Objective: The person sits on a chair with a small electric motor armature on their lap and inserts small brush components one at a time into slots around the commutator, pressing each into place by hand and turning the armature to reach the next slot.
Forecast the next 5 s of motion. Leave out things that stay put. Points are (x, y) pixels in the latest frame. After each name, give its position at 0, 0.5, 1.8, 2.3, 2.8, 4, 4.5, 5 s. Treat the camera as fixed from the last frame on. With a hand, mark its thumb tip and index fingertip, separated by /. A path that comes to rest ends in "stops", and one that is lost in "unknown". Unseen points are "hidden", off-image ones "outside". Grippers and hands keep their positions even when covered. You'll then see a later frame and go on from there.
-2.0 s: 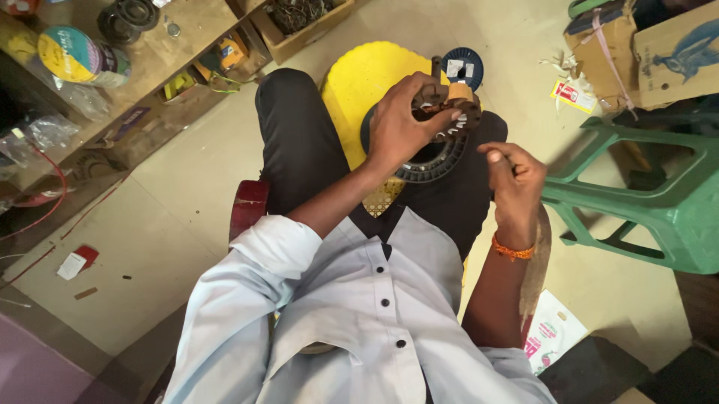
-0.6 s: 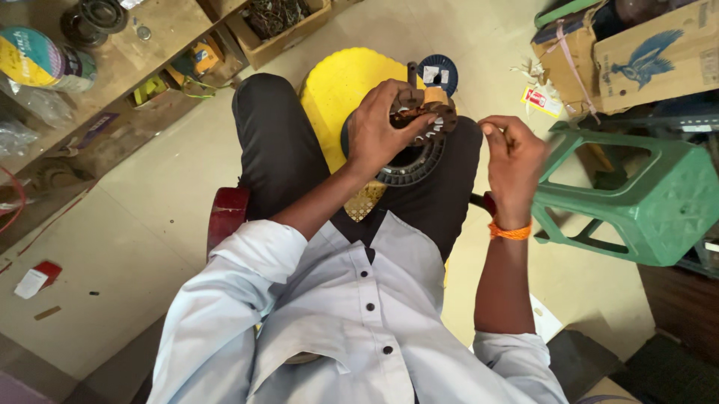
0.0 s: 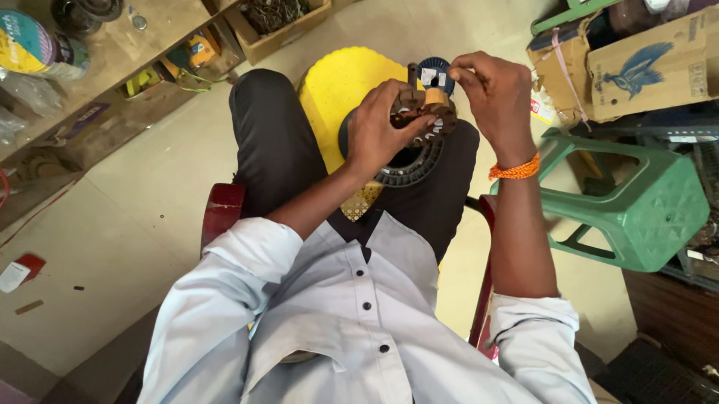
left hand: (432, 119)/(408, 94) (430, 121)/(406, 98) (418, 107)/(432, 86) (426, 131)/(417, 106) (424, 124)/(414, 106) (418, 109)/(412, 56) (416, 122)/(412, 99) (431, 124)/(424, 100)
right hand: (450, 67)/(458, 63) (431, 56)/(433, 52) (455, 109)/(462, 107) (447, 150)/(445, 145) (462, 107)/(468, 105) (409, 142)/(410, 141) (473, 104)/(476, 105) (453, 150)/(451, 148)

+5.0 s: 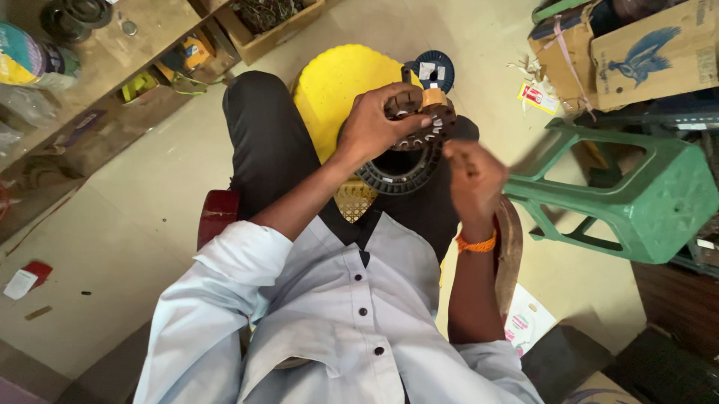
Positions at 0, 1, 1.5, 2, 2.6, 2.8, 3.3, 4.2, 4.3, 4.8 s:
left hand: (429, 122)/(422, 97) (416, 112)/(407, 56) (428, 128)/(419, 69) (426, 117)/(418, 97) (419, 110)/(407, 59) (421, 108)/(410, 55) (426, 119)/(416, 99) (432, 118)/(428, 80) (420, 114)/(410, 65) (423, 105)/(414, 54)
right hand: (452, 148)/(450, 145) (423, 69)/(435, 63) (426, 138)/(428, 138) (461, 95)/(470, 91) (423, 60)/(428, 49) (439, 96)/(444, 87) (461, 133)/(461, 130) (427, 62)/(429, 57) (421, 61)/(423, 57) (433, 117)/(431, 112)

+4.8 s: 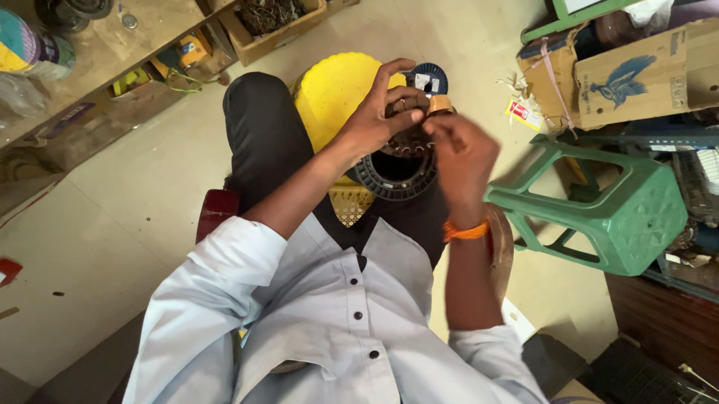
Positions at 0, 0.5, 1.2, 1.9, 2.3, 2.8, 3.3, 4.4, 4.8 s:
left hand: (421, 115)/(414, 65) (422, 123)/(415, 103) (424, 112)/(405, 58) (417, 112)/(419, 70) (421, 134)/(419, 98) (414, 126)/(407, 104) (416, 114)/(402, 59) (418, 123)/(409, 101) (422, 108)/(400, 55)
right hand: (431, 126)/(429, 121) (448, 143)/(444, 135) (416, 72)/(418, 68) (445, 125)/(451, 122) (404, 168)/(407, 165) (450, 90)/(454, 84) (419, 71)/(422, 66) (447, 75)/(452, 71) (420, 57)/(426, 52)

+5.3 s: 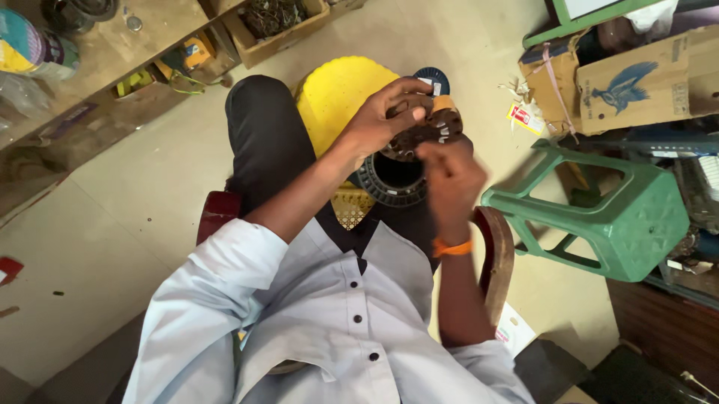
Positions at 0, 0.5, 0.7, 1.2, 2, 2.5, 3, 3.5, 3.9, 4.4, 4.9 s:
left hand: (429, 112)/(435, 83) (419, 126)/(413, 104) (420, 126)/(415, 106) (425, 118)/(414, 67) (423, 126)/(415, 103) (423, 119)/(411, 70) (429, 111)/(432, 82) (419, 127)/(411, 104) (424, 128)/(420, 98) (424, 114)/(409, 63) (419, 105)/(423, 92)
right hand: (429, 149)/(426, 148) (473, 111)/(476, 108) (450, 79)/(453, 75) (443, 92)/(450, 89) (475, 122)/(479, 118) (420, 79)/(421, 74) (445, 128)/(447, 125) (472, 134)/(475, 129) (425, 76)/(429, 71) (442, 83)/(446, 81) (456, 107)/(455, 110)

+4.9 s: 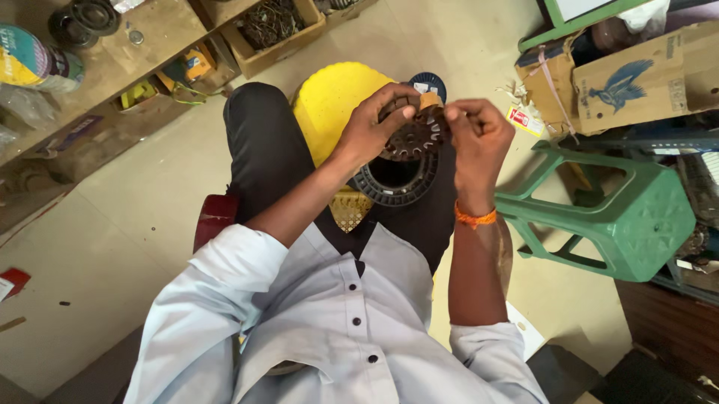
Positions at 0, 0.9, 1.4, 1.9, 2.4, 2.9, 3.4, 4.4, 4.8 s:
left hand: (413, 108)/(417, 95) (416, 128)/(408, 107) (411, 110)/(395, 71) (421, 102)/(426, 83) (418, 129)/(410, 110) (412, 124)/(402, 85) (412, 110)/(405, 85) (417, 126)/(406, 110) (415, 125)/(406, 111)
right hand: (450, 108)/(449, 112) (453, 95)/(459, 94) (405, 80)/(409, 74) (432, 131)/(430, 131) (461, 125)/(464, 125) (407, 88)/(405, 82) (413, 139)/(414, 139) (450, 84)/(452, 80) (449, 79)/(457, 76)

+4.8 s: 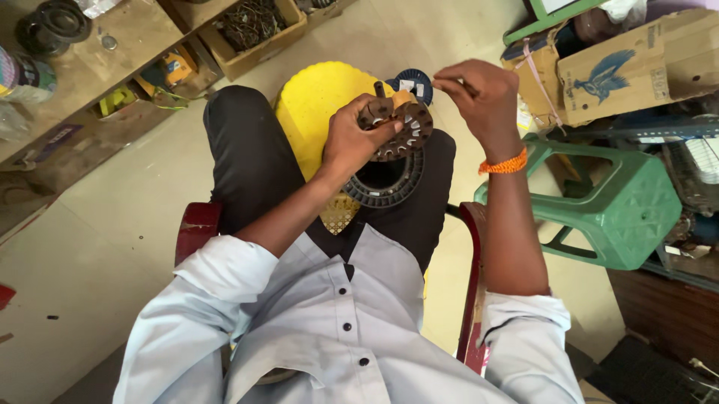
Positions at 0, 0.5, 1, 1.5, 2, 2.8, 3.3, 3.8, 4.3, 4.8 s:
left hand: (400, 124)/(391, 109) (397, 102)/(378, 75) (394, 99)/(392, 76) (405, 126)/(396, 108) (398, 140)/(393, 118) (397, 140)/(386, 121) (405, 141)/(400, 111) (398, 135)/(382, 74) (391, 129)/(380, 81) (388, 127)/(399, 105)
right hand: (432, 76)/(440, 73) (389, 75)/(392, 71) (419, 108)/(427, 104) (422, 165)/(420, 154) (441, 108)/(444, 104) (446, 124)/(448, 120) (406, 85)/(411, 81) (424, 121)/(428, 118) (398, 144)/(401, 138) (399, 159)/(400, 151)

